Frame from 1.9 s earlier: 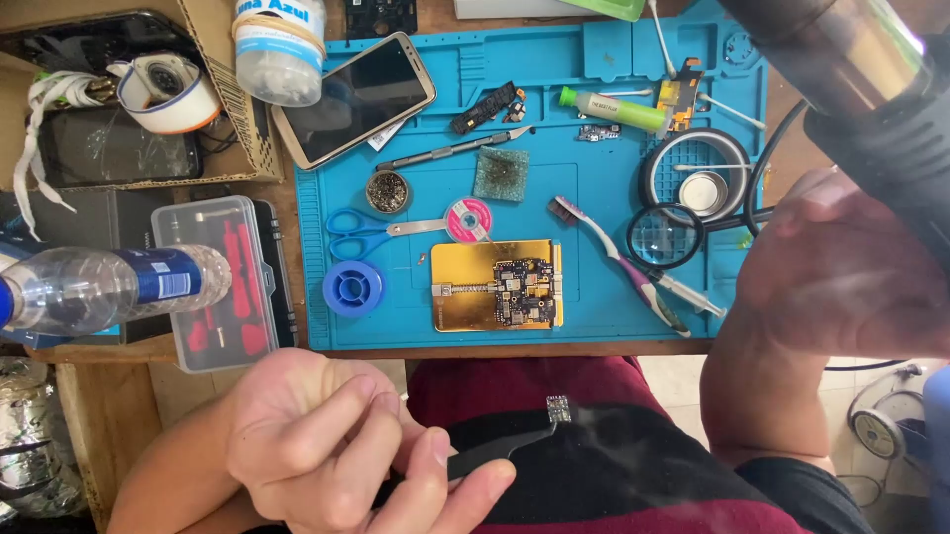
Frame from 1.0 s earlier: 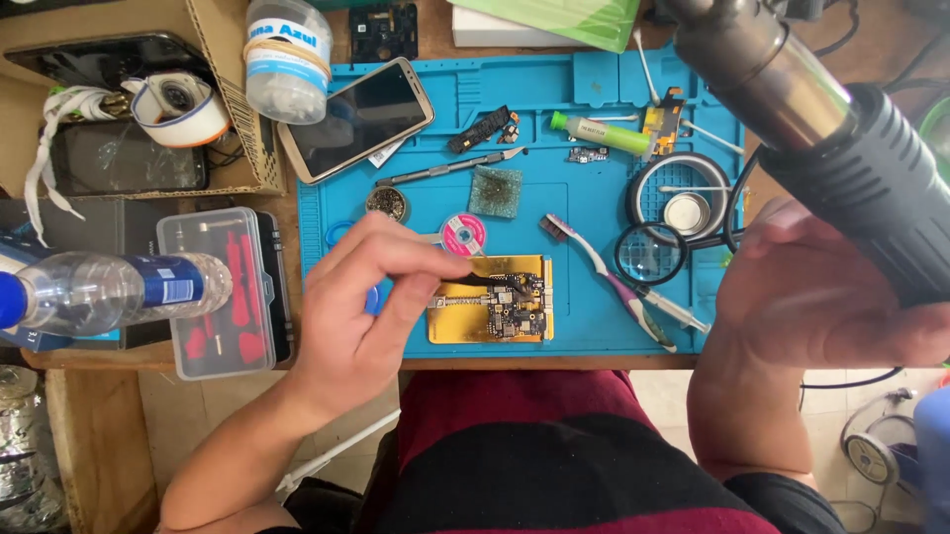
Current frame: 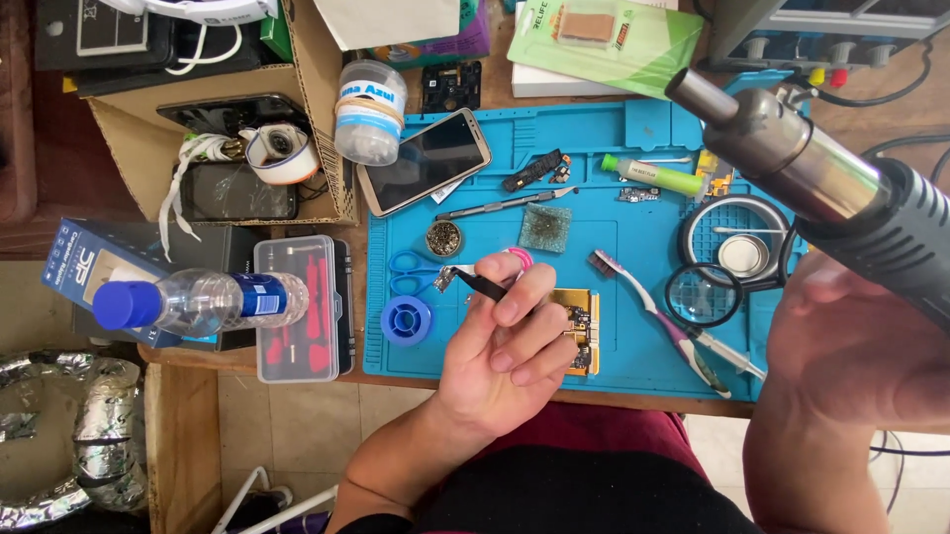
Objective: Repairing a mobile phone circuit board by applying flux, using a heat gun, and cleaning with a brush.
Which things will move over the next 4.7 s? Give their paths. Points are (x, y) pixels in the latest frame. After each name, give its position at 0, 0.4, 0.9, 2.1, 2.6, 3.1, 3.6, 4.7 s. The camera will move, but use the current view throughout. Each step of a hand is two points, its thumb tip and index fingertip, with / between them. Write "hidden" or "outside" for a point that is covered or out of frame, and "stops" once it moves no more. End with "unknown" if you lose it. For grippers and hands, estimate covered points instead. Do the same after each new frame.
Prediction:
hot air gun: (876, 215) (866, 221) (865, 231) (858, 233) (857, 232) (881, 240) (881, 239) (903, 217)
black curved tweezers: (484, 286) (486, 293) (484, 301) (493, 310) (506, 309) (553, 306) (555, 317) (538, 290)
small square metal component: (444, 277) (443, 288) (443, 304) (452, 317) (477, 318) hidden hidden (577, 303)
left hand: (484, 297)/(491, 278) (489, 300)/(495, 284) (487, 309)/(490, 292) (494, 317)/(498, 303) (509, 314)/(513, 301) (512, 306)/(536, 298) (534, 317)/(548, 313) (517, 280)/(538, 282)
right hand: outside/(834, 279) outside/(831, 286) outside/(840, 284) outside/(840, 289) outside/(833, 302) outside/(830, 287) outside/(839, 286) outside/(878, 291)

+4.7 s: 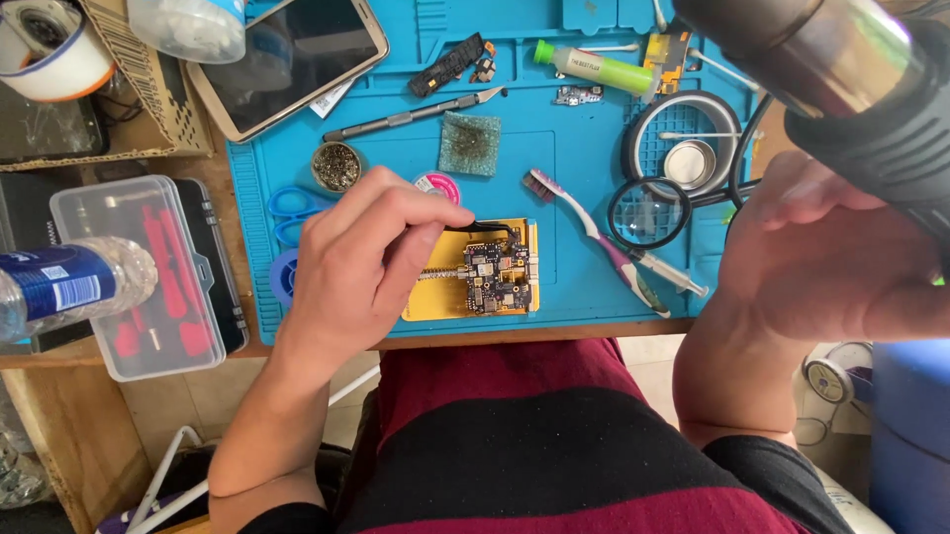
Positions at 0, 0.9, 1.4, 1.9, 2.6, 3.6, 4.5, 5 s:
hot air gun: (883, 104) (827, 99) (817, 113) (813, 119) (810, 119) (815, 119) (821, 99) hidden
black curved tweezers: (463, 225) (439, 234) (441, 239) (440, 238) (440, 236) (431, 237) (447, 259) (447, 258)
small square metal component: (514, 239) (485, 251) hidden hidden hidden hidden hidden hidden
left hand: (435, 216)/(462, 214) (424, 219)/(448, 228) (423, 224)/(446, 230) (423, 222)/(444, 229) (422, 221)/(444, 226) (414, 221)/(437, 222) (436, 250)/(434, 250) (438, 245)/(435, 247)
right hand: outside/(839, 195) (931, 287)/(855, 213) (920, 302)/(858, 218) (924, 301)/(855, 224) (917, 297)/(853, 234) (921, 297)/(857, 234) (914, 287)/(865, 246) (905, 279)/(848, 265)

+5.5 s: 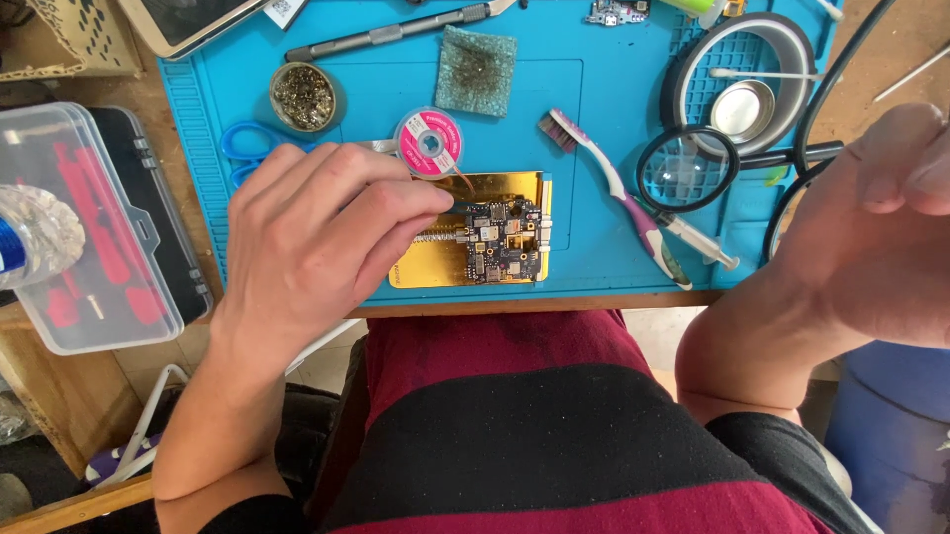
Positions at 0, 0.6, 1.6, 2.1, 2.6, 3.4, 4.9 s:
black curved tweezers: (451, 208) (466, 198) (465, 197) (460, 204) (446, 198) (455, 186) (456, 187)
left hand: (439, 195)/(437, 197) (453, 175)/(456, 182) (455, 183)/(455, 187) (443, 191)/(444, 194) (437, 190)/(449, 182) (427, 162)/(453, 174) (434, 162)/(450, 174)

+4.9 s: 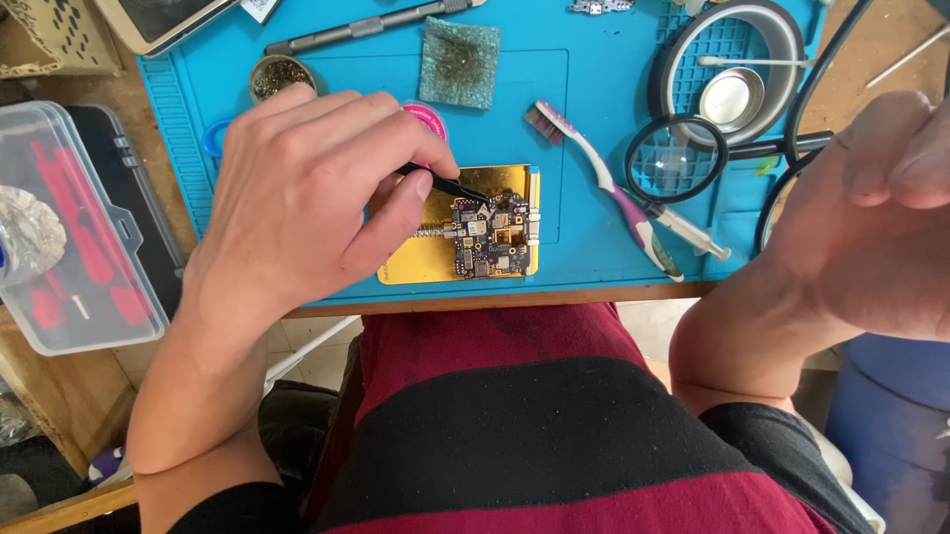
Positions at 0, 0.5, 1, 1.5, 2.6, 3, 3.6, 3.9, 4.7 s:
black curved tweezers: (439, 181) (439, 189) (443, 185) (444, 183) (443, 187) (440, 189) (389, 230) (389, 312) (403, 407)
left hand: (416, 156)/(433, 168) (418, 163)/(432, 177) (419, 154)/(437, 173) (421, 153)/(438, 168) (417, 158)/(434, 174) (423, 159)/(433, 178) (403, 215)/(431, 214) (385, 297)/(425, 316) (361, 321)/(432, 405)
right hand: outside/(945, 236) outside/(946, 235) outside outside outside/(946, 237) outside/(940, 244) outside outside/(949, 168) outside

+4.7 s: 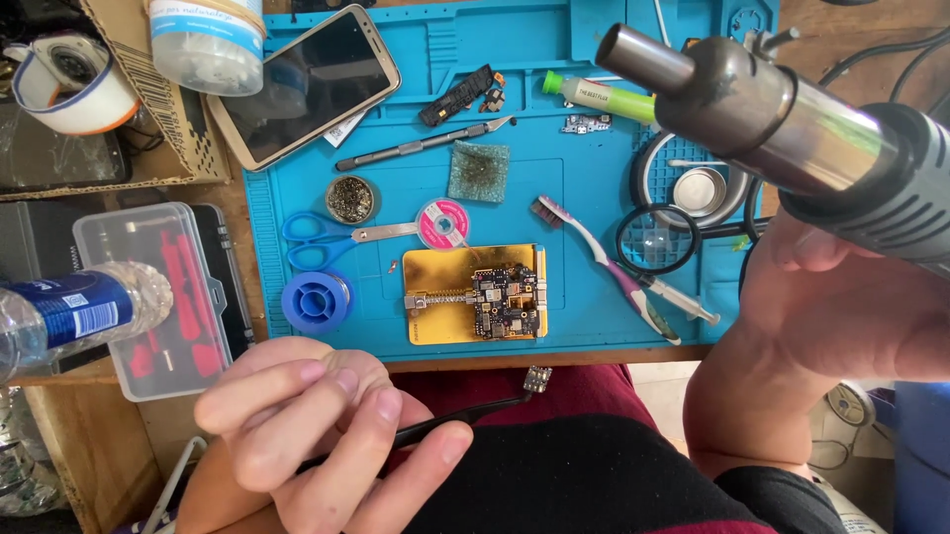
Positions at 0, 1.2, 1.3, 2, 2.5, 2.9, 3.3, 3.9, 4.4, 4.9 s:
hot air gun: (868, 171) (871, 168) (873, 170) (876, 165) (887, 164) (875, 167) (877, 197) outside hidden hidden
black curved tweezers: (416, 432) (430, 402) (427, 399) (428, 386) (482, 271) (478, 242) (499, 297) (803, 526) (724, 408) (841, 349)
small square metal component: (536, 380) (524, 384) (523, 384) (518, 377) (545, 263) (563, 188) stops
left hand: (387, 365)/(437, 428) (395, 424)/(421, 407) (407, 423)/(415, 405) (417, 357)/(408, 386) (459, 283)/(472, 274) (465, 244)/(474, 233) (516, 308)/(509, 305) outside/(844, 516) (740, 441)/(764, 421) (872, 403)/(823, 366)
right hand: outside/(886, 220) outside/(868, 242) outside/(877, 229) outside/(923, 212) outside outside outside (857, 458)/(906, 358) (671, 424)/(658, 398) (717, 385)/(820, 310)

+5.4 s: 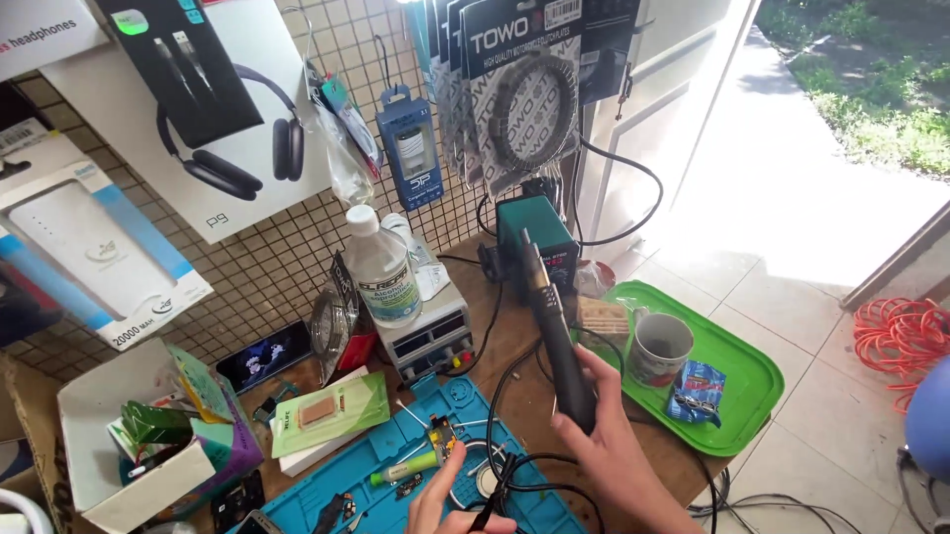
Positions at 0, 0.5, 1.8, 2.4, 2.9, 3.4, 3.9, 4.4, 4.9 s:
hot air gun: (555, 329) (509, 275) (488, 258) (475, 285) hidden hidden hidden hidden hidden
black curved tweezers: (484, 515) outside outside outside outside (467, 454) (485, 490) outside outside
left hand: (511, 530)/(521, 526) outside outside outside outside/(378, 513) outside outside outside outside
right hand: (554, 414)/(578, 350) (510, 336)/(520, 286) (497, 337)/(506, 283) (473, 486)/(471, 452) outside (460, 486)/(459, 480) (478, 503)/(479, 511) outside outside

